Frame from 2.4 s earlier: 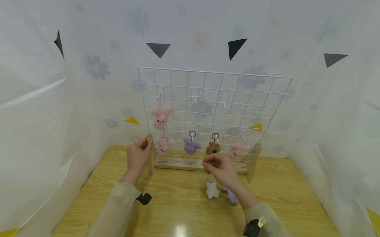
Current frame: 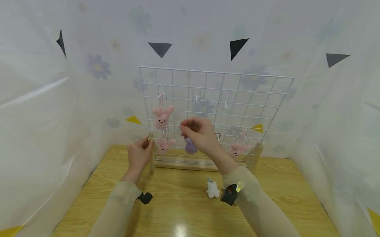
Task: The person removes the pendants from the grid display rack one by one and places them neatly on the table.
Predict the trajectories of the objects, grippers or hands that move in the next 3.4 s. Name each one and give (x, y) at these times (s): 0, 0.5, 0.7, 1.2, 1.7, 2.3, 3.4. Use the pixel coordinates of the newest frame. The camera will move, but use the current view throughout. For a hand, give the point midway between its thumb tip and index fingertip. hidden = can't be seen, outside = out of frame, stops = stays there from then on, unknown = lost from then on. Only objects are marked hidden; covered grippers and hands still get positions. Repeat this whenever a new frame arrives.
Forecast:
right hand: (182, 128) (177, 119) (175, 116) (168, 109) (164, 103) (162, 100) (162, 97)

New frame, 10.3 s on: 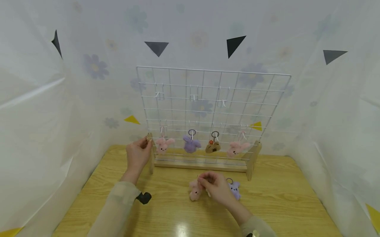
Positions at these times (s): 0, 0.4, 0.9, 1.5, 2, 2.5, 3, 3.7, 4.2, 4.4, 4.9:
right hand: (200, 180) (198, 176) (195, 173) (194, 172) (194, 170) (195, 170) (193, 166) (201, 161) (221, 159) (227, 157) (237, 152)

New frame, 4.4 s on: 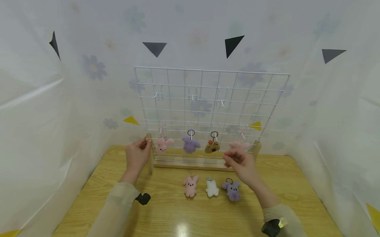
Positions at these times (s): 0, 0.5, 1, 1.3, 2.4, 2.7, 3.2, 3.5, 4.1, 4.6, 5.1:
pink plush bunny pendant: (238, 145) (238, 145) (238, 145) (238, 145) (235, 148) (237, 148) (238, 150) (239, 151) (238, 152) (237, 159) (229, 163)
right hand: (226, 157) (236, 152) (242, 143) (244, 140) (244, 135) (245, 135) (246, 137) (247, 138) (247, 140) (246, 146) (237, 150)

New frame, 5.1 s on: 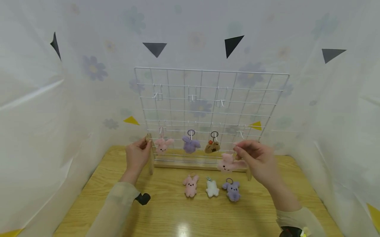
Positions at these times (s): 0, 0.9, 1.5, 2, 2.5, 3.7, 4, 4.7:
pink plush bunny pendant: (229, 163) (206, 176) (195, 179) (184, 183) (175, 190) (169, 197) (169, 196) (169, 191)
right hand: (237, 150) (212, 165) (199, 168) (187, 172) (176, 181) (168, 187) (169, 185) (170, 176)

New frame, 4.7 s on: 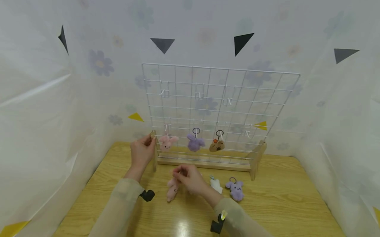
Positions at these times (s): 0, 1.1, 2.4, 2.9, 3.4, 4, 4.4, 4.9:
right hand: (174, 174) (173, 171) (191, 163) (202, 160) (211, 155) (222, 144) (224, 139) (223, 137)

